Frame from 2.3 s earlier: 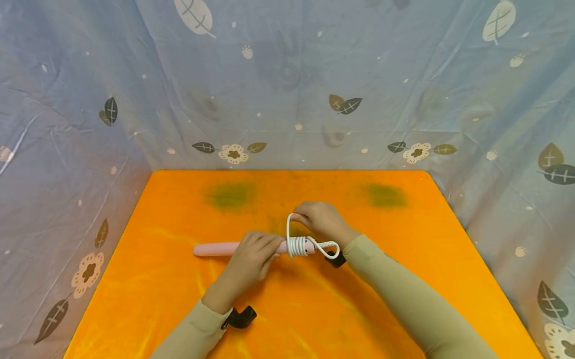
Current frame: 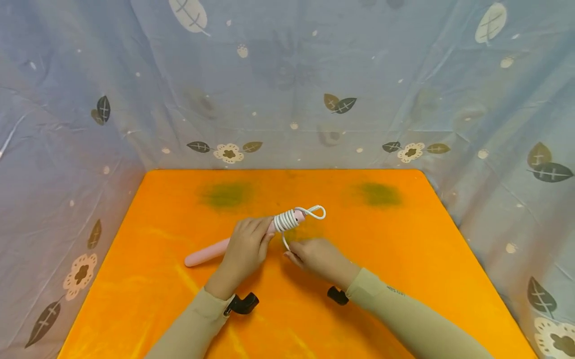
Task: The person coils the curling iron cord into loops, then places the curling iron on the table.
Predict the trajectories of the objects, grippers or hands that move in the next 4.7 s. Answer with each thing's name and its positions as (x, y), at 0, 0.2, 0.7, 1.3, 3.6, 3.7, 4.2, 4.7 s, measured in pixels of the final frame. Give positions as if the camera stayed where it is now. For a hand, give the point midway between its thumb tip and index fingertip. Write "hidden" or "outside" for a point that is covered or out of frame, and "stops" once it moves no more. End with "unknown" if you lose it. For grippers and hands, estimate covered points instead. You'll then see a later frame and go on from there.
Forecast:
left hand: (275, 228) (279, 229) (284, 236) (278, 237) (278, 239) (277, 238) (276, 235) (281, 243)
right hand: (294, 257) (293, 257) (299, 239) (306, 238) (295, 245) (292, 251) (291, 267) (293, 257)

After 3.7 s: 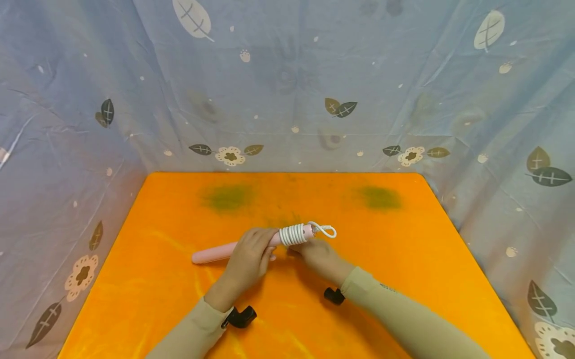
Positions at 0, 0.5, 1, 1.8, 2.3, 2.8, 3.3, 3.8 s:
pink curling iron with white cord: (256, 244) (253, 243) (255, 247) (259, 256) (263, 258) (256, 243) (255, 231) (254, 227)
left hand: (278, 240) (277, 237) (282, 246) (285, 261) (288, 262) (278, 238) (280, 226) (282, 223)
right hand: (293, 254) (292, 269) (294, 259) (297, 246) (294, 242) unknown

